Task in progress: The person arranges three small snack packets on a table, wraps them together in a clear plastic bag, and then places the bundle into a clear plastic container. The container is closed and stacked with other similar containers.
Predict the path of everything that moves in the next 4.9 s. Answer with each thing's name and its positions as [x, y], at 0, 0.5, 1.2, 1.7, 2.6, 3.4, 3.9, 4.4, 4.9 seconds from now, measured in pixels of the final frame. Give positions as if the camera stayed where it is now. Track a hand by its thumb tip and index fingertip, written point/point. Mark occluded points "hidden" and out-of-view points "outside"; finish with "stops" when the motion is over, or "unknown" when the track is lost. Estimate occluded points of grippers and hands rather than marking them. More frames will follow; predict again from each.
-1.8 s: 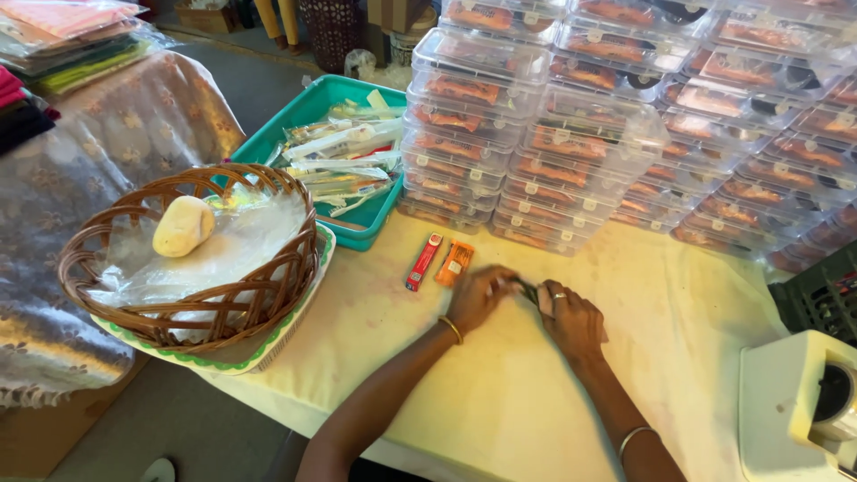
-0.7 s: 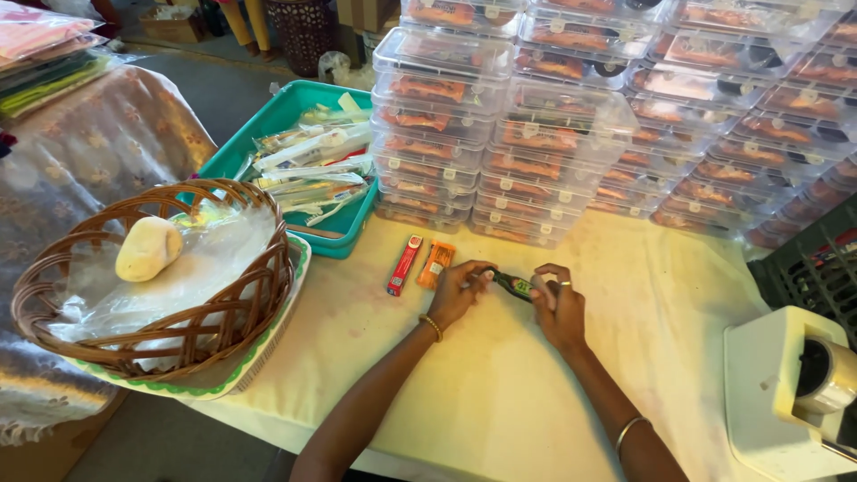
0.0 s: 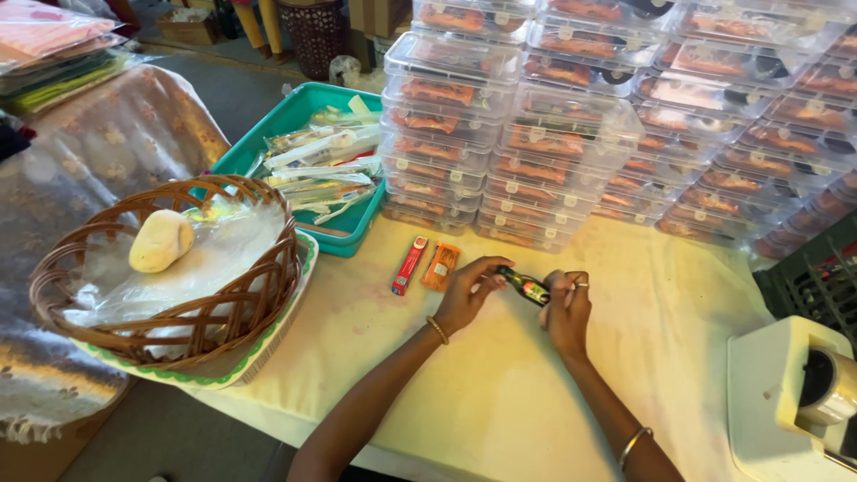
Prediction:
small dark green bottle: [525, 285] [501, 234] [515, 295] [522, 299] [531, 297] [544, 283] [550, 278] [549, 290] [537, 298]
brown cloth: [557, 292] [504, 286] [523, 287] [531, 294] [560, 278] [557, 266] [538, 287] [554, 286] [582, 280]
left hand: [500, 276]/[507, 261] [486, 261]/[494, 250] [511, 289]/[518, 290] [490, 294]/[517, 286] [518, 315]/[521, 285] [527, 317]/[532, 273] [522, 317]/[532, 281] [528, 321]/[536, 285] [529, 312]/[534, 286]
right hand: [553, 279]/[560, 286] [505, 300]/[507, 274] [521, 298]/[528, 273] [533, 283]/[526, 295] [575, 268]/[563, 292] [564, 274]/[554, 273] [536, 291]/[556, 254] [560, 282]/[539, 282] [582, 271]/[563, 284]

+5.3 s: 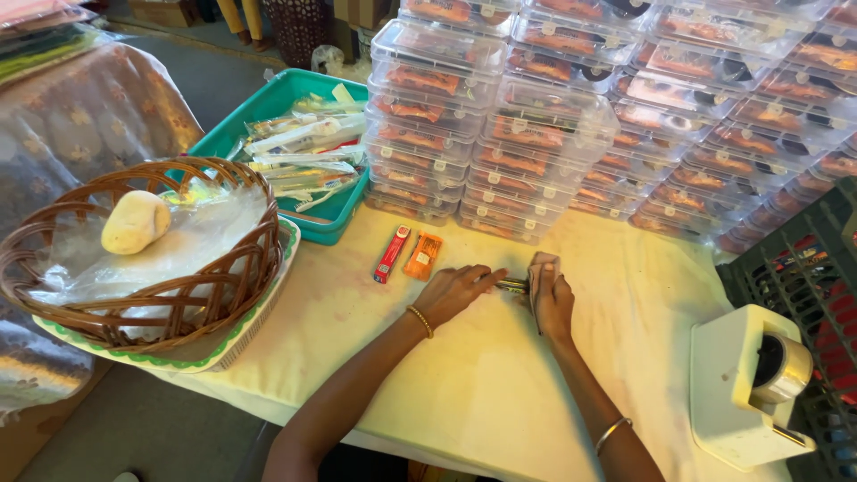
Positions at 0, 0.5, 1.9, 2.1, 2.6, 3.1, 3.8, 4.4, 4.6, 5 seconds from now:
small dark green bottle: [516, 284] [519, 292] [508, 278] [507, 291] [497, 283] [488, 276] [493, 274] [511, 273] [420, 209] [382, 236]
brown cloth: [542, 273] [542, 276] [521, 283] [518, 275] [489, 286] [501, 284] [515, 285] [543, 274] [625, 272] [661, 289]
left hand: [486, 292]/[506, 272] [499, 313]/[517, 295] [496, 285]/[504, 257] [492, 282]/[489, 265] [482, 291]/[480, 277] [478, 267]/[470, 259] [477, 265]/[480, 253] [472, 262]/[480, 252] [399, 217]/[394, 208] [364, 240]/[360, 239]
right hand: [545, 266]/[533, 281] [541, 268]/[517, 274] [520, 280]/[522, 284] [513, 279]/[523, 287] [493, 298]/[496, 277] [496, 295]/[512, 276] [502, 291]/[517, 268] [564, 263]/[554, 273] [632, 263]/[636, 261] [604, 262]/[611, 258]

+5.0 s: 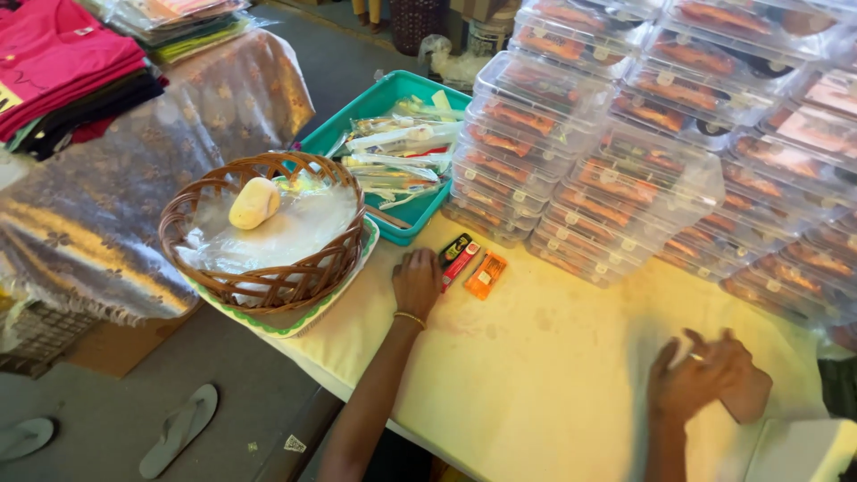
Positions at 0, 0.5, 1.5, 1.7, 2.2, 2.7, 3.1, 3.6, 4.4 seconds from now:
clear plastic bag: hidden hidden hidden hidden hidden [563, 314] [539, 325] [541, 335] [558, 308]
left hand: [435, 255]/[431, 253] [348, 180]/[345, 171] [335, 202]/[324, 195] [332, 200]/[314, 185] [344, 194]/[317, 181] [528, 263]/[533, 263] [533, 279]/[530, 277] [532, 299]/[529, 295] [512, 283]/[528, 286]
right hand: [680, 339]/[691, 337] [610, 339]/[614, 330] [609, 346]/[617, 346] [607, 345]/[614, 340] [609, 346]/[616, 338] [611, 344]/[621, 327] [594, 319]/[565, 305] [592, 325]/[592, 326] [573, 350]/[573, 353]

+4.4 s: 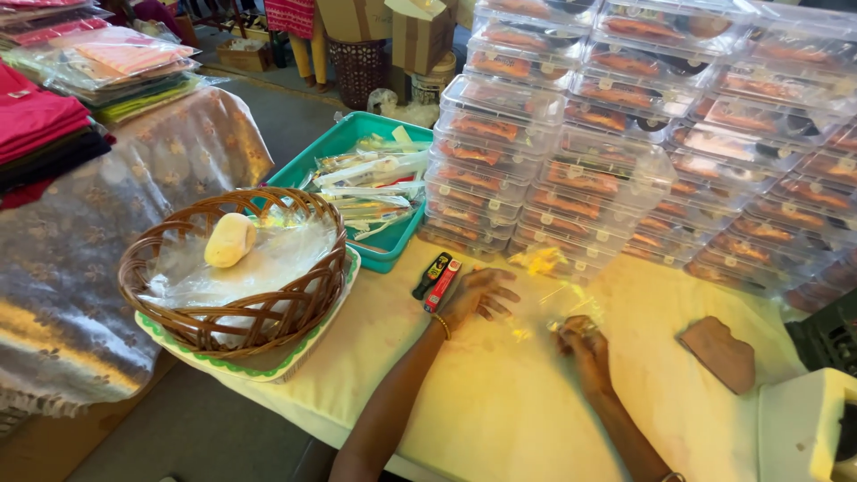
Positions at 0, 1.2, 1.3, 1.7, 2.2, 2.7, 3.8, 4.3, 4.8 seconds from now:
clear plastic bag: [542, 295] [541, 301] [538, 304] [538, 308] [533, 311] [540, 315] [523, 312] [563, 327] [522, 336]
left hand: [497, 275]/[511, 277] [507, 286]/[502, 283] [503, 282]/[499, 280] [496, 278]/[501, 276] [500, 278]/[510, 270] [514, 292]/[524, 283] [538, 318]/[508, 254] [532, 365]/[564, 303] [531, 359]/[582, 344]
right hand: [563, 334]/[563, 337] [589, 316]/[600, 315] [589, 314]/[597, 316] [597, 312]/[582, 304] [576, 338]/[569, 308] [565, 331]/[549, 309] [537, 339]/[542, 300] [526, 358]/[520, 331] [531, 362]/[525, 339]

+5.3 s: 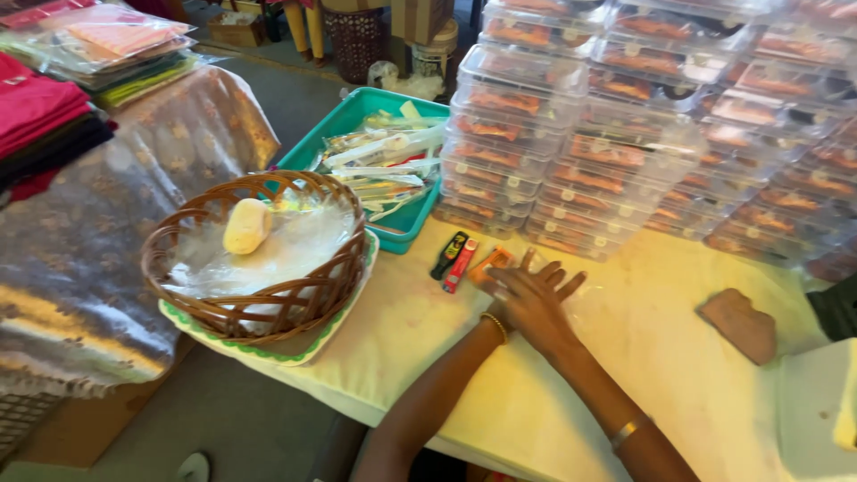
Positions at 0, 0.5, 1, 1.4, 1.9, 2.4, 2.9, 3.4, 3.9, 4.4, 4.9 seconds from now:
red toothpaste box: [459, 265] [501, 258] [611, 281] [589, 292] [570, 287] [568, 289] [579, 285] [571, 290] [562, 284] [569, 294] [565, 284]
clear plastic bag: [542, 297] [531, 286] [540, 273] [556, 299] [553, 302] [552, 303] [558, 302] [564, 307] [563, 300] [569, 316] [562, 314]
left hand: [560, 301]/[582, 276] [545, 290]/[565, 262] [537, 277]/[541, 231] [566, 319]/[585, 268] [530, 271]/[509, 247] [539, 284]/[525, 263] [528, 294]/[524, 253] [540, 279]/[544, 264] [543, 288]/[544, 261] [552, 314]/[555, 271] [551, 285]/[552, 282]
right hand: [497, 289]/[490, 274] [520, 273]/[528, 259] [654, 290]/[649, 280] [606, 302]/[611, 286] [593, 311]/[613, 298] [592, 317]/[605, 286] [598, 311]/[612, 283] [594, 313]/[608, 293] [585, 318]/[603, 293] stops

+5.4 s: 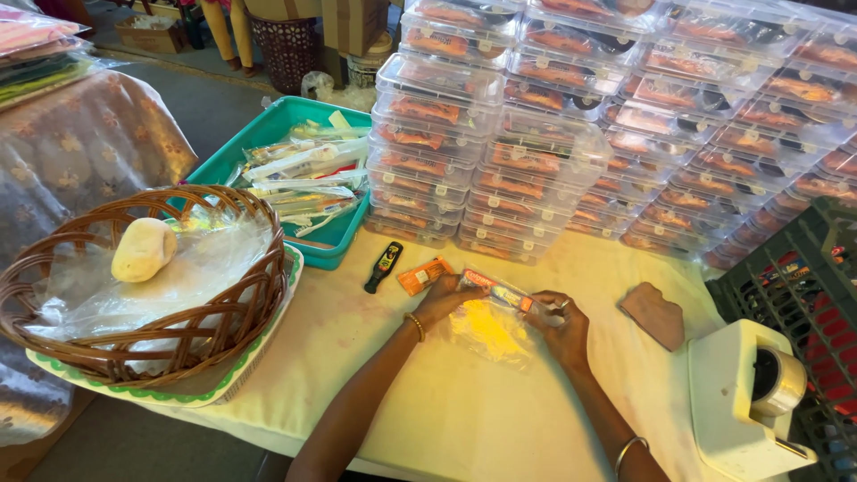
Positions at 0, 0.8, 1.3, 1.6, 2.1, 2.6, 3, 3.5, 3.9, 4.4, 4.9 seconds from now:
small dark green bottle: [384, 265] [380, 265] [565, 271] [557, 270] [513, 291] [491, 279] [462, 246] [422, 239] [458, 254] [474, 267] [480, 275]
red toothpaste box: [497, 291] [488, 288] [459, 253] [466, 254] [480, 266] [492, 264] [462, 231] [416, 223] [458, 238] [476, 250] [486, 265]
orange packet: [424, 276] [424, 276] [424, 276] [424, 276] [424, 276] [424, 276] [437, 278] [453, 280] [540, 301] [588, 295] [545, 306]
clear plastic bag: [491, 321] [496, 314] [472, 278] [479, 281] [485, 297] [492, 292] [478, 262] [436, 254] [477, 267] [487, 278] [486, 292]
left hand: [485, 291]/[491, 285] [474, 296]/[472, 287] [454, 262]/[452, 255] [458, 262]/[458, 256] [469, 269]/[470, 268] [487, 285]/[484, 269] [461, 265]/[459, 250] [420, 249]/[421, 241] [452, 259]/[456, 254] [475, 272]/[471, 260] [482, 279]/[474, 259]
right hand: [525, 313]/[538, 299] [374, 297]/[372, 295] [600, 286]/[591, 284] [595, 279]/[582, 280] [556, 286]/[546, 283] [530, 299]/[535, 289] [552, 286]/[543, 286] [432, 318]/[439, 284] [513, 325]/[528, 306] [613, 287]/[609, 289] [568, 293]/[569, 288]

